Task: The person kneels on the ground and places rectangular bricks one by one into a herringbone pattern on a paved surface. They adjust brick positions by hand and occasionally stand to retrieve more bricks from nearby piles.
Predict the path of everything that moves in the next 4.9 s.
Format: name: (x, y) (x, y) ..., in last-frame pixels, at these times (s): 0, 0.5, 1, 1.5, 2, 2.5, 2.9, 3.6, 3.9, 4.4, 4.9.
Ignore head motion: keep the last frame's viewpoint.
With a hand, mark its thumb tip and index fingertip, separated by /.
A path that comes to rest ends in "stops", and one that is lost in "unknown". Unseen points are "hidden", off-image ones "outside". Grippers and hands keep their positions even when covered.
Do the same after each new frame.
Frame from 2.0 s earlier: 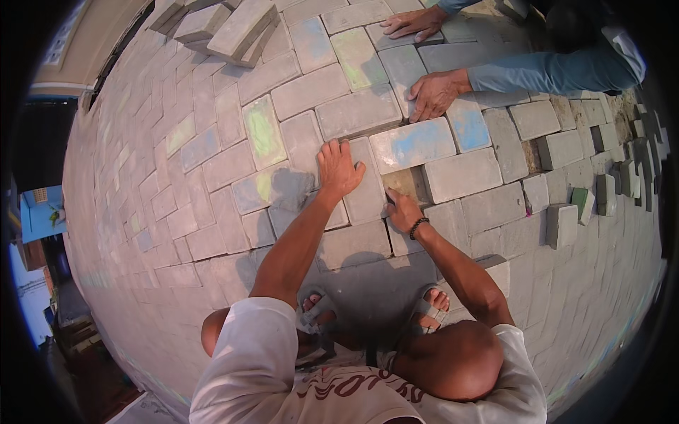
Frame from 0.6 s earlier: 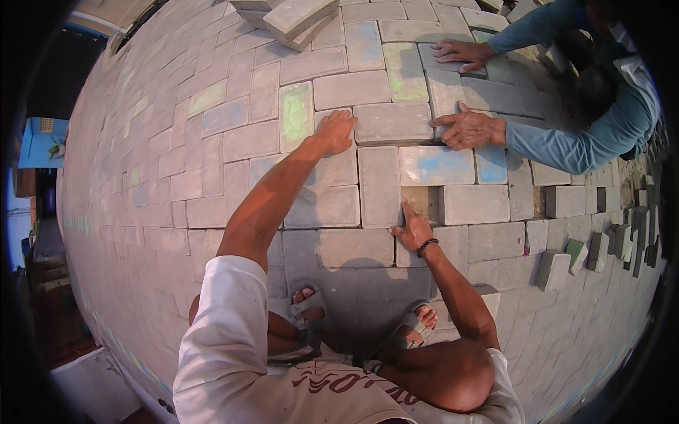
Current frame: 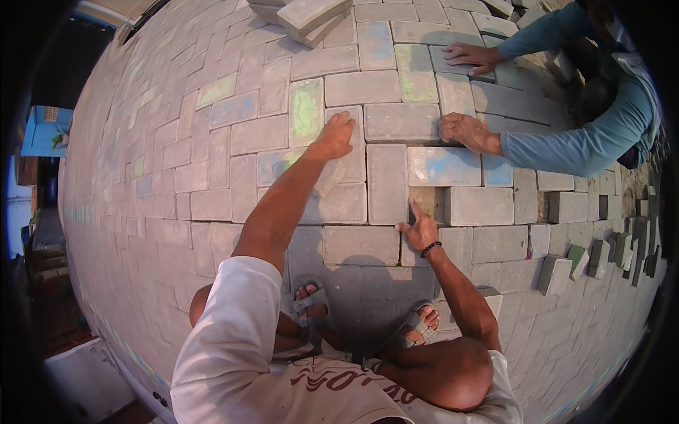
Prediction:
left hand: (346, 146)/(351, 121) (350, 150)/(351, 122) (348, 151)/(349, 122) (381, 138)/(375, 111) (408, 128)/(397, 106) (406, 124)/(397, 109) (405, 122)/(397, 109) (406, 128)/(397, 112) (405, 127)/(397, 112) (400, 134)/(393, 107) (403, 185)/(416, 151)
right hand: (399, 227)/(413, 198) (398, 224)/(413, 195) (398, 224)/(411, 194) (397, 225)/(410, 196) (398, 228)/(410, 200) (398, 228)/(410, 199) (398, 228)/(411, 199) (395, 229)/(412, 203) (396, 229)/(413, 203) (393, 225)/(407, 202) (413, 272)/(426, 253)

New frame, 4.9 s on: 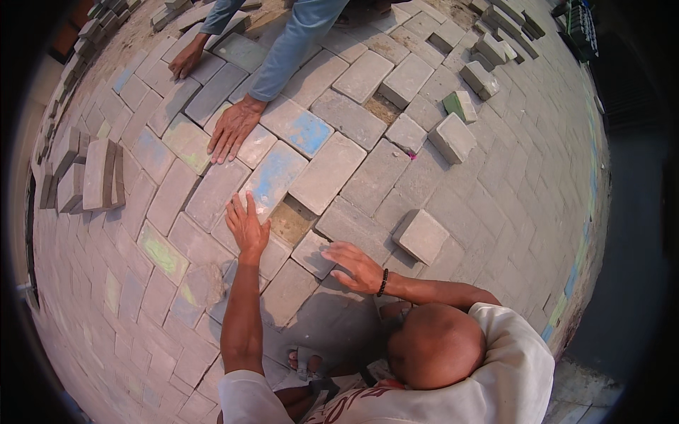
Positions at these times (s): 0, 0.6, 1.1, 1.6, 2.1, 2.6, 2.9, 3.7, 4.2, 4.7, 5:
square grey half paver: (205, 284) (205, 284) (205, 284) (227, 263) (297, 216) (296, 214) (292, 219) (296, 213) (294, 213) (226, 239) (218, 248)
left hand: (267, 221)/(247, 191) (290, 246)/(265, 228) (282, 246)/(252, 228) (244, 272)/(202, 256) (309, 235)/(283, 199) (304, 230)/(281, 197) (284, 232)/(264, 215) (304, 227)/(285, 199) (303, 230)/(280, 195) (241, 251)/(206, 231) (234, 255)/(200, 245)
right hand: (334, 274)/(324, 254) (462, 121)/(475, 108) (404, 152)/(401, 130) (408, 180)/(407, 160) (334, 204)/(327, 186) (327, 205)/(319, 189) (332, 209)/(324, 194) (427, 224)/(436, 190) (410, 256)/(416, 213) (412, 254)/(416, 208) (412, 253)/(422, 210)

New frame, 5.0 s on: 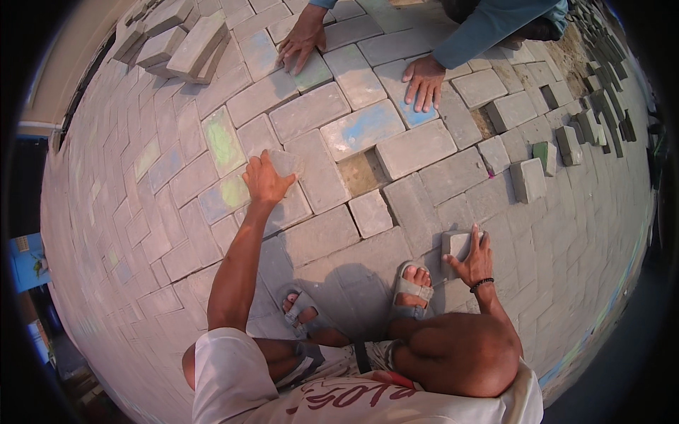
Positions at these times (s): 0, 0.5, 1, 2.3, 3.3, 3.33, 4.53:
left hand: (293, 178)/(264, 153) (299, 178)/(268, 150) (301, 179)/(268, 152) (303, 178)/(272, 151) (283, 104)/(265, 89) (284, 101)/(266, 87) (273, 85)/(268, 81)
right hand: (450, 260)/(477, 225) (470, 267)/(450, 263) (474, 263)/(452, 263) (474, 249)/(451, 241) (475, 256)/(452, 247) (475, 256)/(452, 248) (478, 262)/(458, 254)

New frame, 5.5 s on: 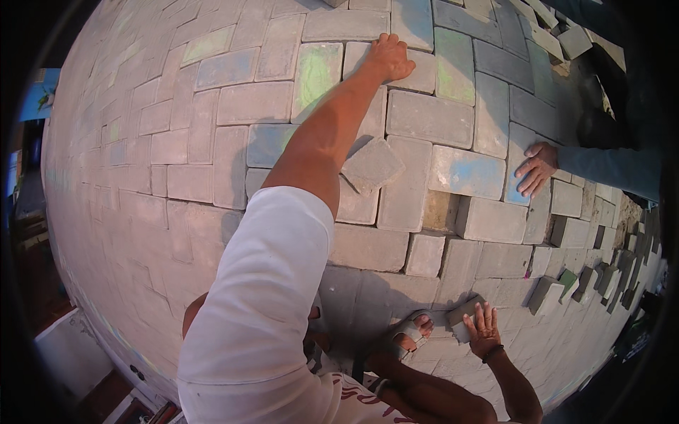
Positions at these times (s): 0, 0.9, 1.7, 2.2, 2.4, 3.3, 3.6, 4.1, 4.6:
square grey half paver: (372, 165) (366, 161) (385, 263) stops
left hand: (407, 62)/(398, 48) (342, 219)/(347, 179) (335, 212)/(349, 179) (311, 214)/(310, 177) (308, 213)/(308, 175) (307, 214)/(307, 177) (314, 212)/(311, 176) (318, 209)/(316, 176) (317, 207)/(315, 175)
right hand: (472, 334)/(464, 316) (367, 189)/(361, 139) (382, 282)/(378, 246) (375, 224)/(359, 182) (377, 221)/(359, 181) (379, 221)/(359, 184) (434, 239)/(409, 202) (461, 295)/(451, 261) (441, 296)/(433, 266)

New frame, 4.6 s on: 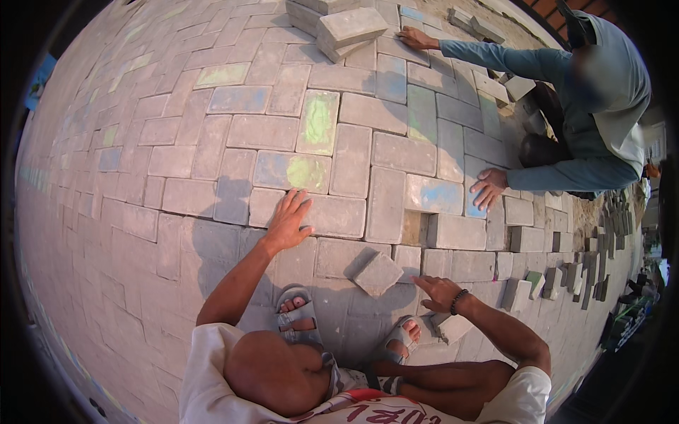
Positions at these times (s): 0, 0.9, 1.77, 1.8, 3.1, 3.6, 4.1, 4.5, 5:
angle-cut grey paver piece: (452, 324) (452, 324) (452, 324) (452, 324) (420, 222) (423, 221) (470, 312) (471, 326) (471, 326)
left hand: (310, 230)/(309, 201) (307, 226)/(307, 200) (301, 230)/(308, 203) (298, 232)/(308, 204) (382, 234)/(382, 215) (380, 228)/(384, 211) (359, 236)/(368, 220) (353, 241)/(363, 222) (350, 245)/(361, 225)
right hand: (424, 303)/(413, 277) (421, 310)/(409, 286) (474, 332)/(482, 298) (471, 334)/(482, 300) (402, 235)/(432, 209) (399, 236)/(431, 211) (445, 321)/(476, 302) (491, 302)/(519, 290) (499, 293)/(519, 291)

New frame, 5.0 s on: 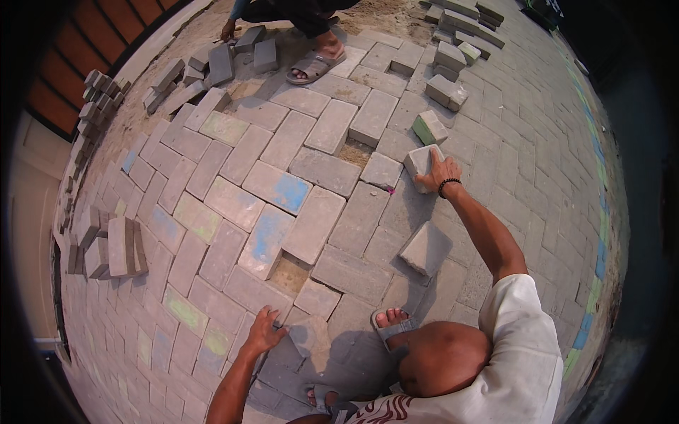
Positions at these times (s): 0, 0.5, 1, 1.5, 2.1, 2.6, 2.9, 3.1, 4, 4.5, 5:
thick grey half paver: (423, 166) (426, 175) (417, 179) (279, 273) (282, 276) (378, 223) (379, 236) (381, 237) (381, 237) (381, 237) hidden
left hand: (287, 332)/(277, 312) (330, 308)/(328, 283) (292, 327)/(286, 307) (276, 298)/(269, 287) (280, 298)/(276, 285) (280, 293)/(271, 279) (288, 287)/(281, 272) (278, 286)/(272, 271) outside (564, 126)/(544, 125) (516, 52)/(502, 57)
right hand: (419, 180)/(432, 149) (447, 190)/(436, 152) (430, 197)/(404, 159) (289, 290)/(275, 248) (291, 287)/(276, 248) (374, 239)/(379, 194) (372, 231)/(377, 195) (345, 218)/(347, 192) (577, 377)/(575, 375) (629, 268)/(619, 263) (634, 238)/(625, 243)

